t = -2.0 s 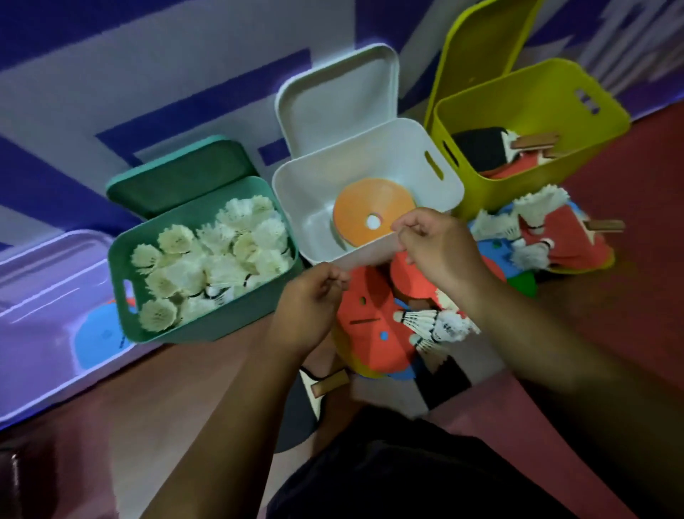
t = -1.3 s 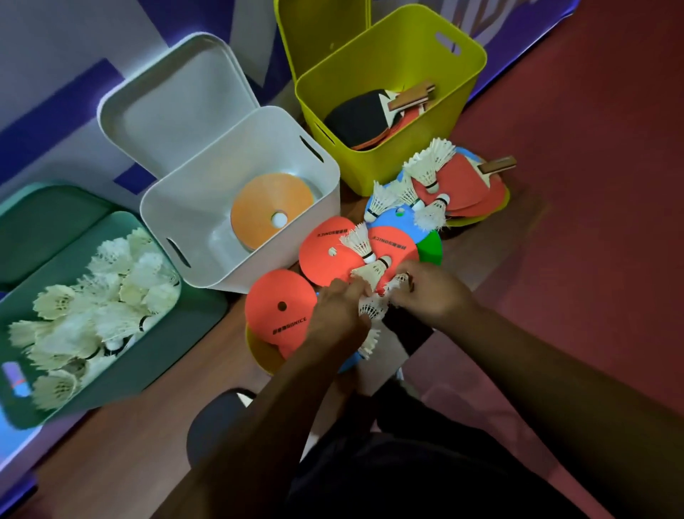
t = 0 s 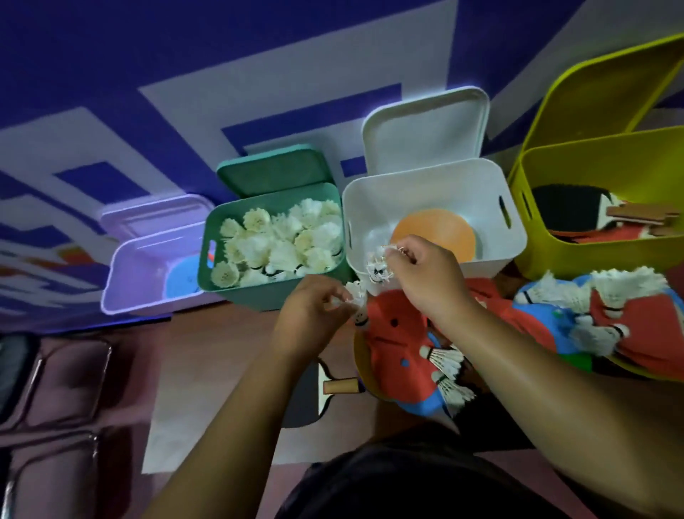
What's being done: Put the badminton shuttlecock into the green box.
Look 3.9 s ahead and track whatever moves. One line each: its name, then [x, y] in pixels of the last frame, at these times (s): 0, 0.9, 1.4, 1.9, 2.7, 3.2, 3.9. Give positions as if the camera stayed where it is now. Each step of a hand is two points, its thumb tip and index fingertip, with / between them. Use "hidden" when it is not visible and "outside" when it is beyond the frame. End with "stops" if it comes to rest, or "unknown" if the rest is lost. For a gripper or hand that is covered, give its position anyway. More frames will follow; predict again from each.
white shuttlecock: [356, 296] [235, 249] hidden hidden hidden hidden hidden
white shuttlecock: [379, 268] [300, 246] [307, 237] [307, 237] hidden hidden hidden
white shuttlecock: [444, 360] [444, 360] [444, 360] [444, 360] [445, 360] [438, 359] [293, 296]
white shuttlecock: [453, 393] [453, 393] [453, 393] [453, 393] [449, 390] [450, 385] [309, 297]
left hand: [354, 309]/[346, 306] [228, 267]/[235, 255] [254, 276]/[259, 273] [317, 306]/[323, 307] [436, 366]/[446, 347] [436, 374]/[427, 354] [301, 305]/[287, 280]
right hand: [393, 253]/[400, 268] [300, 236]/[306, 234] [310, 241]/[313, 243] [372, 282]/[366, 291] [468, 390]/[472, 404] [462, 388]/[468, 398] [317, 295]/[324, 301]

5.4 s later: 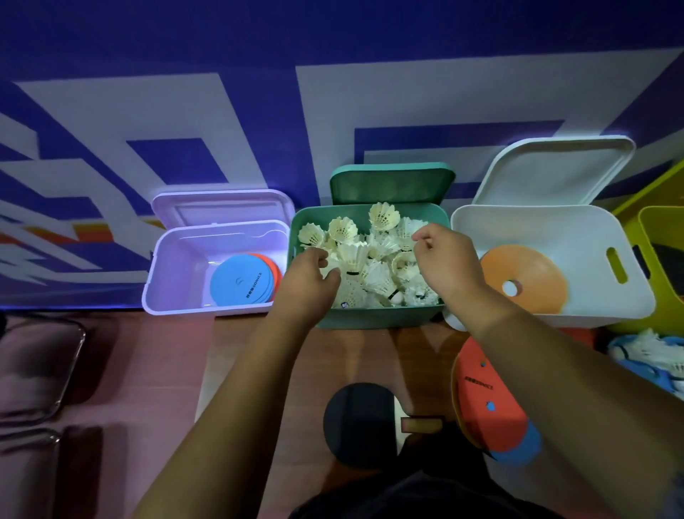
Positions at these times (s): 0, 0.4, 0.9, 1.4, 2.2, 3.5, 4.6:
white shuttlecock: [575, 398] [575, 398] [575, 398] [579, 400] [542, 380] [339, 225] [346, 236]
white shuttlecock: [576, 365] [576, 365] [576, 365] [576, 365] [556, 367] [410, 221] [417, 235]
left hand: [336, 269]/[324, 254] [417, 281]/[413, 265] [562, 370]/[566, 368] [586, 415]/[563, 394] [532, 381]/[524, 381] [331, 234]/[329, 220] [307, 317]/[317, 312]
right hand: [425, 241]/[413, 237] [501, 278]/[488, 270] [673, 384]/[653, 375] [647, 418]/[635, 412] [557, 381]/[558, 372] [406, 238]/[415, 238] [426, 270]/[415, 272]

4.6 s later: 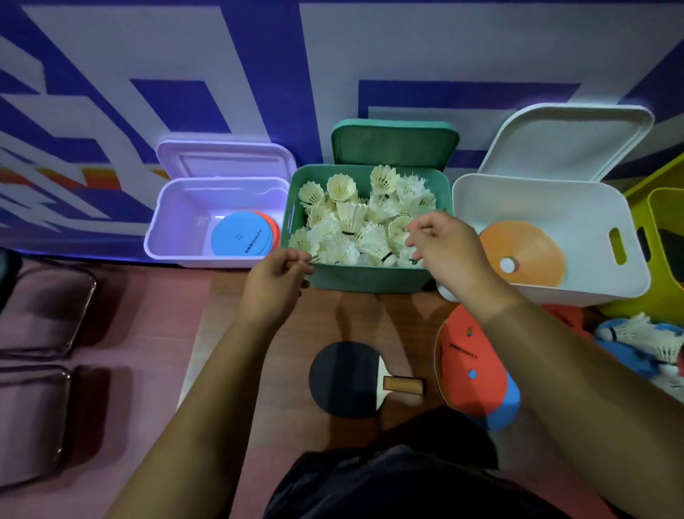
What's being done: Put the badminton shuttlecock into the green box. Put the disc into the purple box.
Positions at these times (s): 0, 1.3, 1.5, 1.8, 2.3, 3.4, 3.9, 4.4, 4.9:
stack of red and blue flat discs: [472, 364] [480, 361] [476, 362] [474, 371] [470, 378] [493, 375] [528, 387] [524, 367] [473, 288]
left hand: [297, 267]/[307, 262] [484, 342]/[475, 308] [481, 344]/[472, 314] [470, 354]/[459, 344] [466, 370]/[451, 367] [491, 378]/[500, 368] [533, 400]/[540, 387] [537, 369]/[530, 353] [457, 293]/[468, 285]
right hand: [418, 229]/[407, 230] [532, 410]/[530, 410] [526, 411]/[529, 414] [516, 400]/[513, 403] [516, 398]/[517, 393] [520, 396]/[524, 384] [566, 419]/[563, 393] [579, 383]/[580, 366] [536, 299]/[531, 288]

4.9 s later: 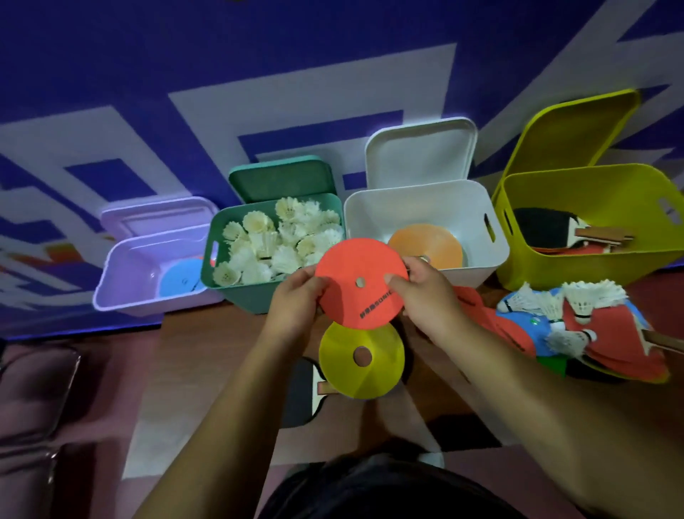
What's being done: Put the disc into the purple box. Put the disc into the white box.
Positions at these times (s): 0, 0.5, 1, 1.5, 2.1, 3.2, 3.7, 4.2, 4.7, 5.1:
stack of red and blue flat discs: [361, 282] [227, 291] [157, 272] [179, 267] [184, 277] stops
yellow cone disc: [361, 356] [361, 356] [361, 356] [361, 356] [361, 356] [362, 355] [410, 368] [457, 370] [469, 379] [460, 366]
green cone disc: [540, 377] [540, 377] [540, 377] [540, 377] [540, 377] [540, 377] [540, 377] [543, 374] [548, 369] [549, 364]
left hand: [326, 284]/[334, 277] [183, 323]/[179, 292] [112, 294]/[106, 272] [138, 281]/[135, 268] [162, 286]/[169, 281] [331, 350]/[326, 356] [376, 359]/[378, 359] [429, 359]/[423, 357] [441, 362]/[440, 363] [423, 349]/[417, 363]
right hand: [387, 277]/[385, 270] [237, 275]/[236, 268] [183, 277]/[181, 269] [194, 266]/[186, 262] [205, 271]/[193, 269] [407, 361]/[411, 367] [460, 369]/[465, 389] [547, 382]/[535, 405] [547, 383]/[539, 387] [534, 372]/[529, 382]

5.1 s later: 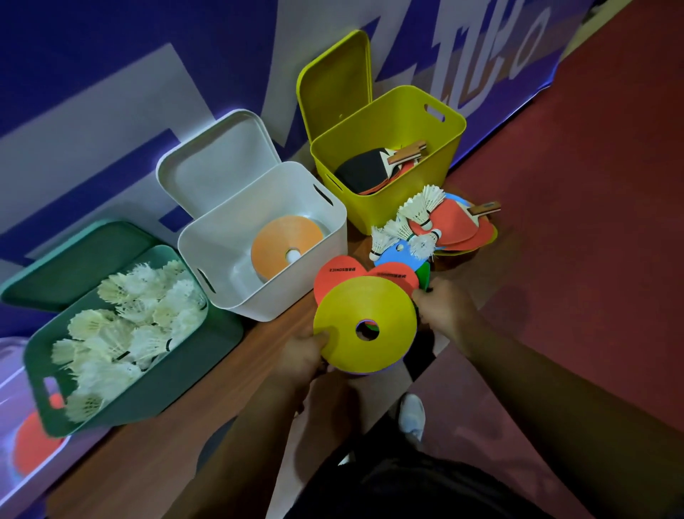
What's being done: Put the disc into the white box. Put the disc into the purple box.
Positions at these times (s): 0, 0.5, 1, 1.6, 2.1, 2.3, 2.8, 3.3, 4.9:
yellow cone disc: [366, 325] [314, 340] [290, 325] [279, 301] [305, 284] [305, 261] [271, 225] [285, 239] [285, 239]
green cone disc: [423, 277] [400, 288] [355, 322] [328, 287] [353, 301] [318, 305] [289, 259] hidden hidden
left hand: [328, 334]/[329, 349] [279, 346]/[286, 336] [250, 341]/[261, 335] [231, 322]/[239, 312] [271, 301]/[259, 288] [272, 275]/[262, 271] [239, 247]/[244, 245] [249, 269]/[243, 265] [475, 321]/[484, 317]
right hand: [415, 292]/[416, 302] [392, 304]/[398, 312] [365, 302]/[370, 306] [329, 290]/[318, 298] [353, 258]/[345, 276] [337, 237]/[335, 245] [309, 203]/[310, 208] [329, 209]/[321, 212] [533, 325]/[521, 324]

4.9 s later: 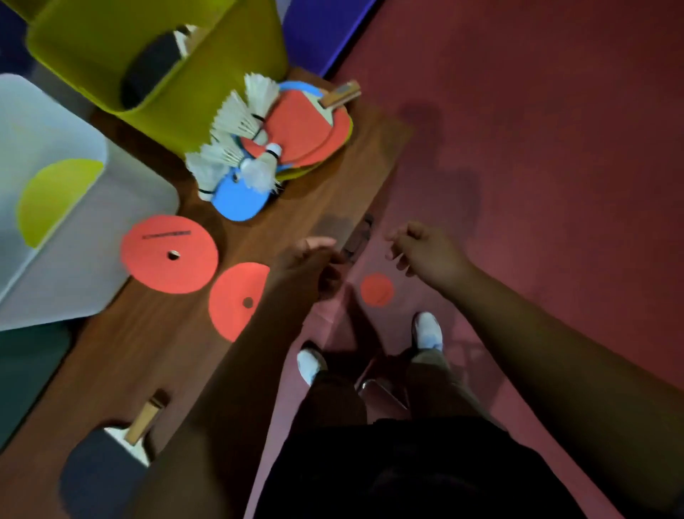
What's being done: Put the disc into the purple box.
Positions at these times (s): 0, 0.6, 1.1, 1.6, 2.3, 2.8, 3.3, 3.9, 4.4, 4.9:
red flat disc: [376, 290] [376, 290] [373, 291] [380, 297] [386, 257] [291, 273] [280, 259] [294, 260] [253, 252] [274, 247]
red flat disc: [243, 302] [243, 302] [243, 302] [243, 302] [243, 302] [243, 302] [248, 310] [239, 311] [191, 297] [232, 268]
left hand: [327, 256]/[336, 249] [390, 291]/[393, 290] unknown
right hand: [402, 240]/[390, 242] [422, 285]/[419, 288] [396, 294]/[396, 293] [394, 294]/[394, 297] [418, 243]/[420, 244] [297, 259]/[288, 261] [252, 243]/[241, 244] [264, 256]/[257, 249] [211, 254]/[215, 244] [228, 252]/[229, 243]

